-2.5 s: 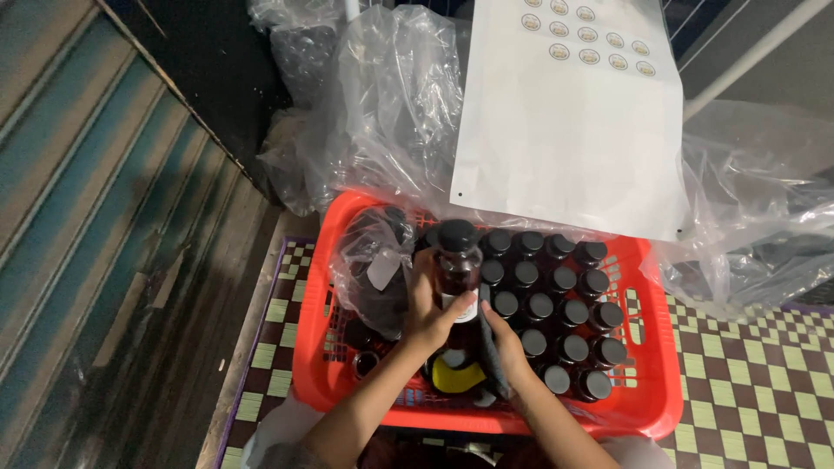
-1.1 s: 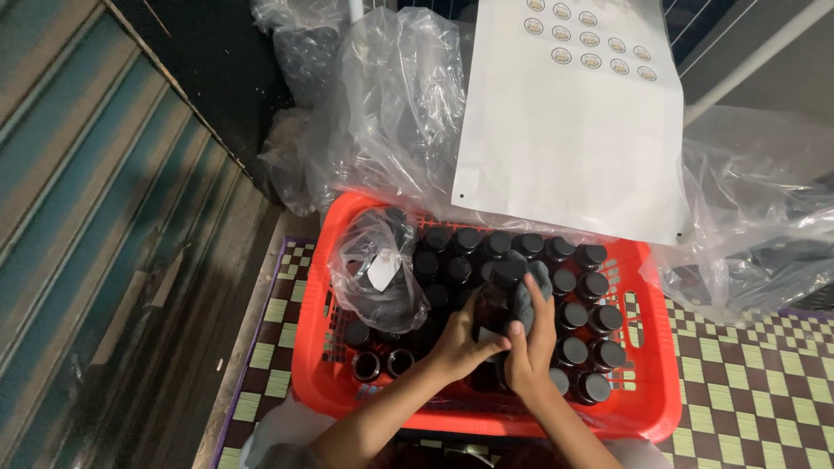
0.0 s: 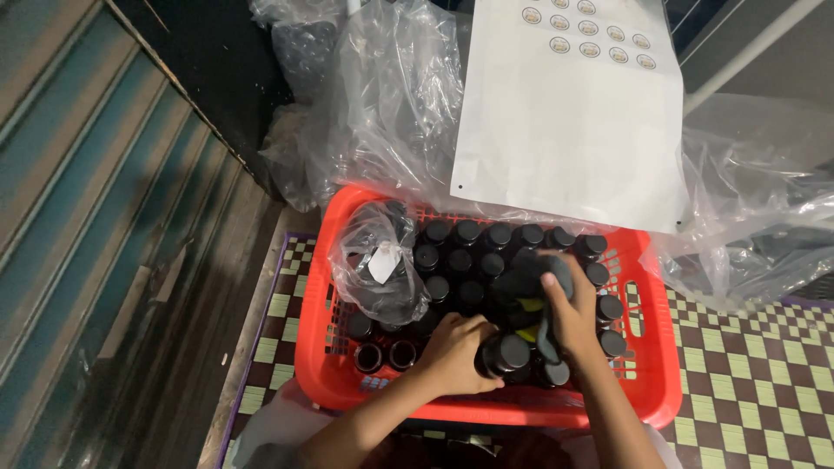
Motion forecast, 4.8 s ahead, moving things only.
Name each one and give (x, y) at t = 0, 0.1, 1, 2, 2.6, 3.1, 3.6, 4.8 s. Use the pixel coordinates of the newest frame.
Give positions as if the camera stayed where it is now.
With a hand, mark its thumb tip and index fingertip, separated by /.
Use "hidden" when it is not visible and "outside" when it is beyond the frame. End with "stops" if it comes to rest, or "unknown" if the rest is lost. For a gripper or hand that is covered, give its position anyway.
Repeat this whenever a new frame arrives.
dark bottle with white label: (502, 358) (496, 360) (482, 368) stops
grey and yellow cloth: (537, 293) (536, 286) (538, 283) (539, 287) (537, 290) (488, 285) (502, 278) (480, 278)
left hand: (499, 387)/(498, 337) (496, 387)/(492, 337) (479, 397)/(465, 352) (489, 401)/(478, 339) (481, 380)/(480, 327) (411, 262)/(393, 258) (421, 277)/(405, 281) (394, 275)/(397, 274)
right hand: (546, 272)/(537, 257) (546, 271)/(552, 248) (511, 290)/(514, 263) (511, 291)/(513, 272) (533, 302)/(531, 271) (464, 300)/(457, 286) (508, 260)/(512, 248) (457, 289)/(456, 270)

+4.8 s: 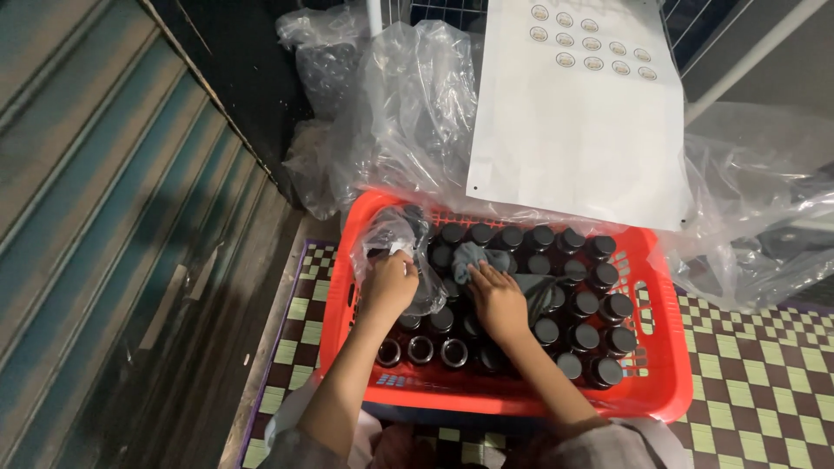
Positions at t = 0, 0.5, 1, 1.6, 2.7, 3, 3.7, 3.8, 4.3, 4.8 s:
grey and yellow cloth: (493, 271) (519, 307) (586, 301) (586, 307) (595, 306) stops
dark amber bottle: (453, 354) (453, 354) (453, 354) (453, 354) (454, 354) (455, 356) (501, 321) (511, 315) (517, 305) (502, 297)
small clear plastic bag of caps: (395, 257) (399, 260) (400, 259) (401, 261) (414, 251) (413, 241) stops
left hand: (412, 270)/(414, 270) (412, 277)/(398, 253) (403, 272)/(391, 249) (402, 261)/(388, 250) (445, 252)/(438, 249) (454, 262)/(451, 258) (447, 250)/(450, 242) (450, 252)/(454, 246) (451, 253)/(453, 250) (468, 263)/(455, 243)
right hand: (470, 285)/(470, 267) (525, 323)/(511, 318) (588, 297)/(598, 276) (575, 277)/(581, 262) (443, 383)/(448, 337) (454, 373)/(456, 348) (488, 334)/(493, 304) (497, 326)/(503, 296) (499, 307)/(512, 279) (485, 300)/(495, 273)

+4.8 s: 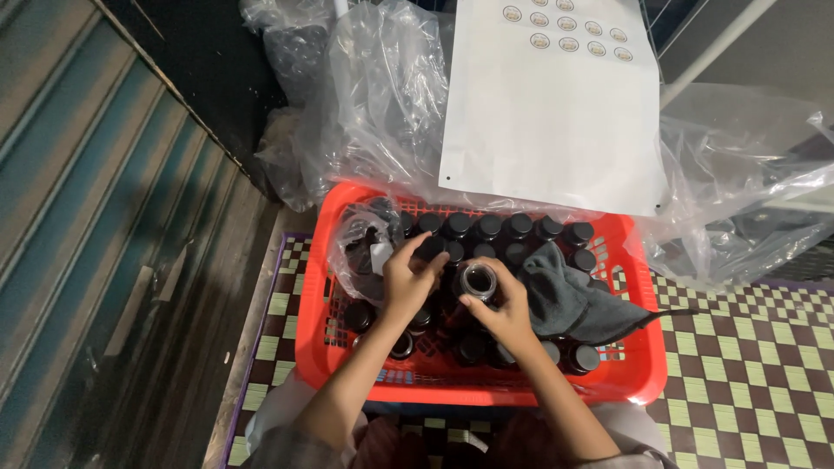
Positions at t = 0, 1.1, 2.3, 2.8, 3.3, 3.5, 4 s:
dark amber bottle: (477, 292) (469, 290) (473, 292) (467, 292) stops
black bottle cap: (431, 249) (470, 266) (477, 270) (469, 267) (459, 269) (462, 269) (464, 274)
left hand: (444, 256)/(431, 235) (482, 291)/(460, 249) (491, 292)/(487, 265) (456, 269)/(465, 241) (450, 251)/(459, 270) (452, 252)/(457, 273) (456, 255)/(457, 263)
right hand: (461, 295)/(470, 267) (463, 290)/(485, 253) (466, 284)/(485, 263) (444, 298)/(478, 250) (436, 297)/(462, 247) (439, 297)/(463, 249) (442, 299)/(470, 260)

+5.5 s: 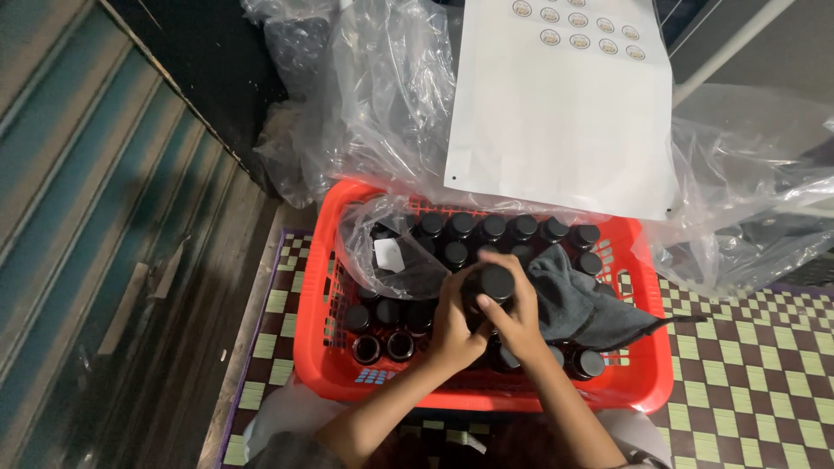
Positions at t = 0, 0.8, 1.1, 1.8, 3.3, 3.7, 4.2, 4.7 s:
grey and yellow cloth: (577, 304) (577, 304) (577, 304) (577, 304) (519, 275) (527, 283) (493, 277) (505, 276)
dark amber bottle: (485, 302) (483, 304) (485, 305) (472, 279) (483, 314) (484, 316) (472, 308) (479, 312)
black bottle cap: (495, 283) (491, 281) (494, 283) (478, 254) (489, 263) (500, 269) hidden hidden
left hand: (495, 310)/(478, 264) (489, 307)/(466, 272) (490, 308)/(466, 273) (493, 297)/(457, 244) (498, 311)/(487, 290) (500, 314)/(483, 287) (481, 313)/(468, 246) (489, 302)/(467, 246)
right hand: (480, 293)/(484, 255) (472, 291)/(485, 266) (472, 292)/(489, 266) (490, 286)/(512, 237) (506, 263)/(510, 282) (540, 256)/(516, 259) (470, 321)/(495, 271) (495, 280)/(513, 242)

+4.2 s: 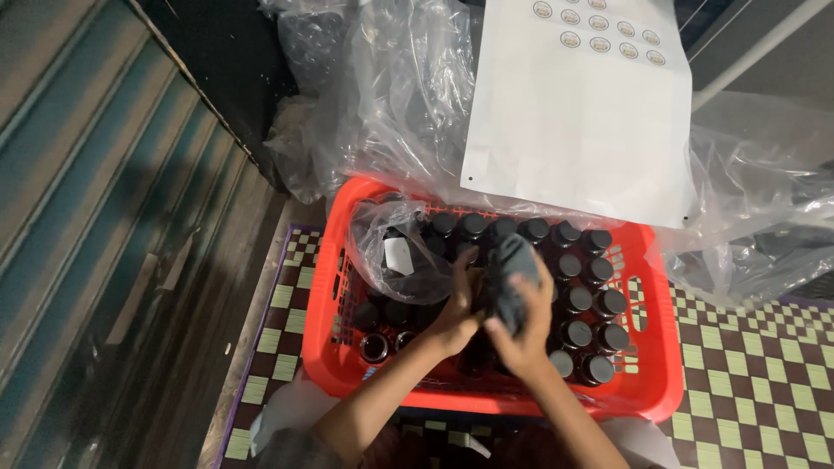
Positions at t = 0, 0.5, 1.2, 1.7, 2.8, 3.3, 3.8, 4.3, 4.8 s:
grey and yellow cloth: (513, 280) (522, 279) (514, 291) (482, 308) (528, 293) (552, 311) (507, 309) (508, 305) (523, 301)
dark amber bottle: (485, 310) (492, 315) (479, 307) (455, 287) (476, 298) (464, 294) (467, 294) (473, 291) (483, 299)
black bottle cap: hidden hidden (494, 257) (447, 223) (478, 229) (448, 225) (465, 232) (479, 229) (485, 234)
left hand: (494, 315)/(482, 247) (503, 305)/(482, 247) (505, 302)/(471, 249) (448, 257)/(444, 241) (452, 266)/(466, 261) (457, 275)/(463, 271) (478, 284)/(465, 263) (471, 279)/(468, 269) (461, 281)/(454, 268)
right hand: (485, 323)/(512, 273) (510, 282)/(529, 245) (510, 297)/(528, 259) (459, 337)/(470, 296) (553, 260)/(547, 252) (559, 262)/(548, 254) (514, 273)/(504, 268) (472, 331)/(512, 276) (497, 321)/(536, 286)

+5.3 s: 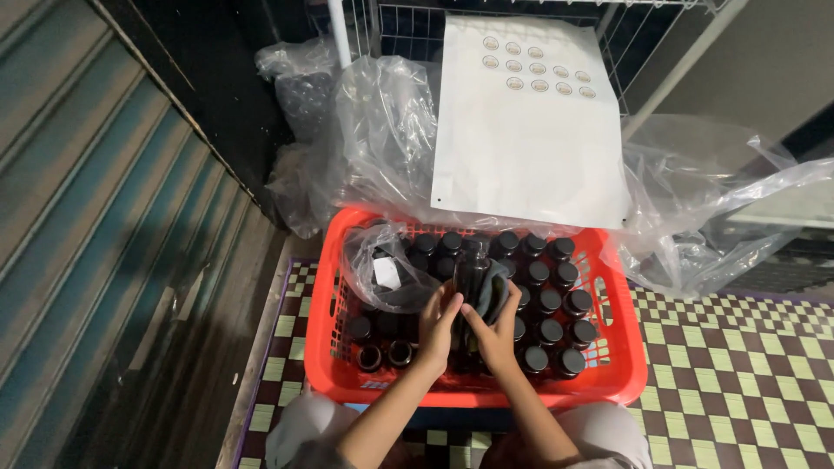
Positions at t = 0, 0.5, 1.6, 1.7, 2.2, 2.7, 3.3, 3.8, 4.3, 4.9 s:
grey and yellow cloth: (489, 297) (478, 288) (492, 292) (486, 296) (465, 307) (478, 293) (474, 299) (465, 315) (480, 292) (493, 293)
dark amber bottle: (468, 297) (460, 293) (466, 302) (461, 298) (446, 283) (458, 294) (451, 290) (451, 279) (460, 299) (465, 306)
black bottle cap: (477, 241) (464, 242) (463, 242) (459, 233) (442, 223) (459, 239) (443, 232) (444, 225) (465, 246) (469, 248)
left hand: (464, 291)/(458, 275) (461, 293)/(449, 268) (456, 298)/(463, 280) (452, 288)/(449, 267) (429, 277)/(433, 264) (467, 293)/(463, 272) (436, 284)/(442, 273) (438, 281)/(433, 272) (464, 294)/(461, 276) (471, 294)/(465, 271)
right hand: (466, 304)/(501, 278) (461, 310)/(491, 272) (481, 304)/(478, 278) (478, 310)/(489, 275) (452, 346)/(468, 298) (466, 322)/(481, 275) (459, 325)/(471, 284) (450, 337)/(451, 310) (469, 327)/(475, 281) (487, 305)/(489, 278)

